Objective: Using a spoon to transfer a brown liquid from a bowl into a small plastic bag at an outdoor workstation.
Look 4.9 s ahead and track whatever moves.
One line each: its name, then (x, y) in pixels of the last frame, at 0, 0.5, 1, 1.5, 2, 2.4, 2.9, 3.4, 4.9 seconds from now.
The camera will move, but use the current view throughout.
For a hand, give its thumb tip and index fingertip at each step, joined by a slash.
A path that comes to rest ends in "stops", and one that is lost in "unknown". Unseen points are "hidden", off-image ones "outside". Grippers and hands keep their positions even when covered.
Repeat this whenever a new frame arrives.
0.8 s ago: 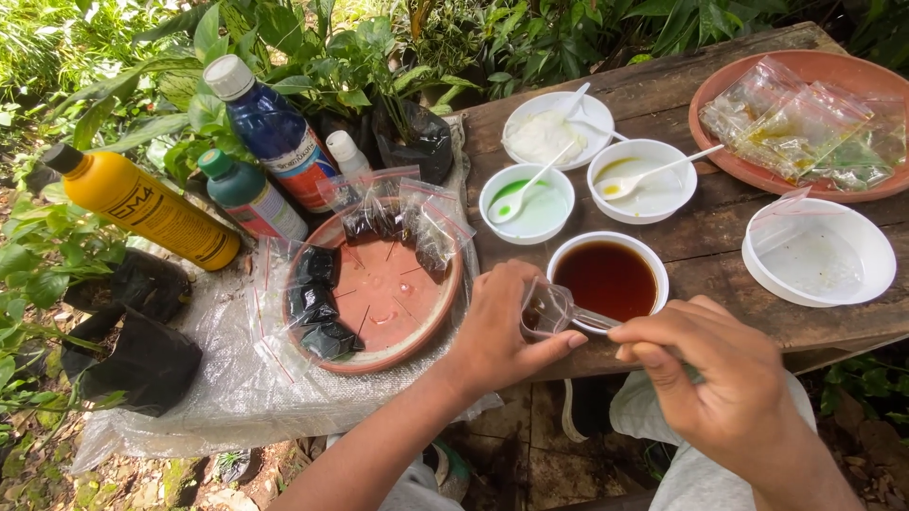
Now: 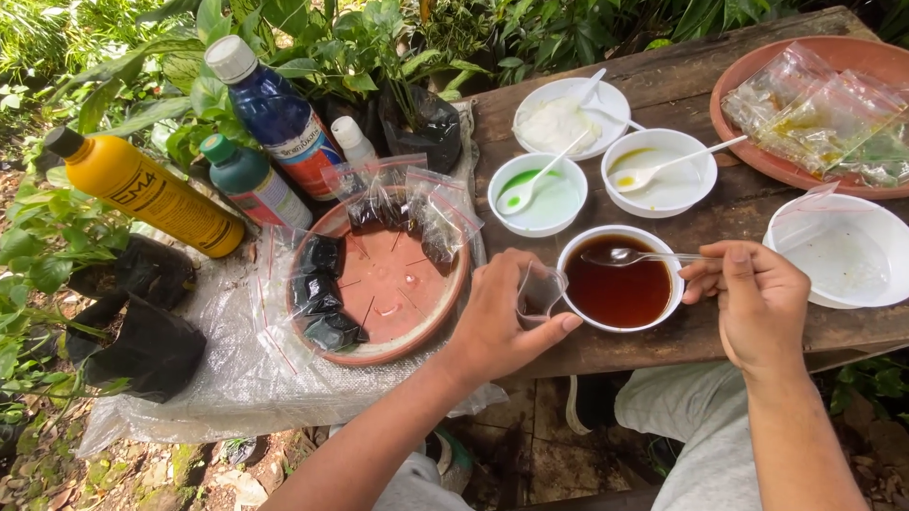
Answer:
clear plastic spoon: (656, 257) (657, 253) (659, 252) (661, 250) (649, 274) (615, 300) (582, 318) (664, 255) (665, 256)
left hand: (575, 317)/(545, 278) (578, 311)/(549, 278) (577, 316)/(547, 276) (580, 313)/(550, 279) (582, 321)/(547, 282) (588, 335)/(550, 285) (592, 339)/(554, 292) (584, 322)/(548, 285) (578, 317)/(546, 283)
right hand: (731, 244)/(705, 254) (730, 246)/(703, 256) (735, 247)/(707, 255) (740, 245)/(709, 252) (760, 274)/(720, 272) (703, 306)/(667, 302) (609, 338)/(584, 329) (759, 240)/(720, 246) (740, 251)/(707, 255)

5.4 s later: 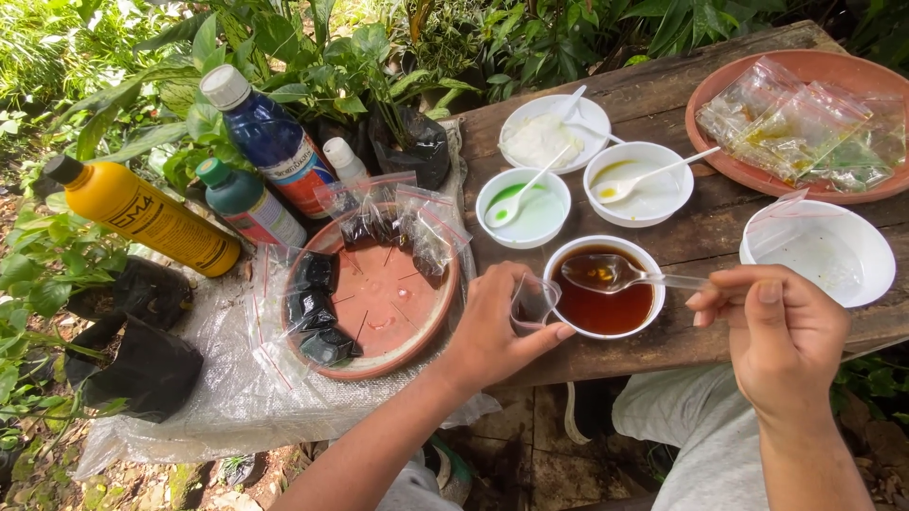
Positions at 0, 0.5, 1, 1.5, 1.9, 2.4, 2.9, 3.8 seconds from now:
clear plastic spoon: (645, 277) (591, 310) (555, 317) (647, 258) (648, 263) (646, 262) (653, 267) (569, 314)
right hand: (754, 279)/(712, 282) (668, 326)/(633, 318) (573, 345)/(551, 339) (735, 239)/(703, 251) (716, 252)/(687, 262) (720, 254)/(690, 264) (741, 263)/(709, 272) (611, 342)/(584, 331)

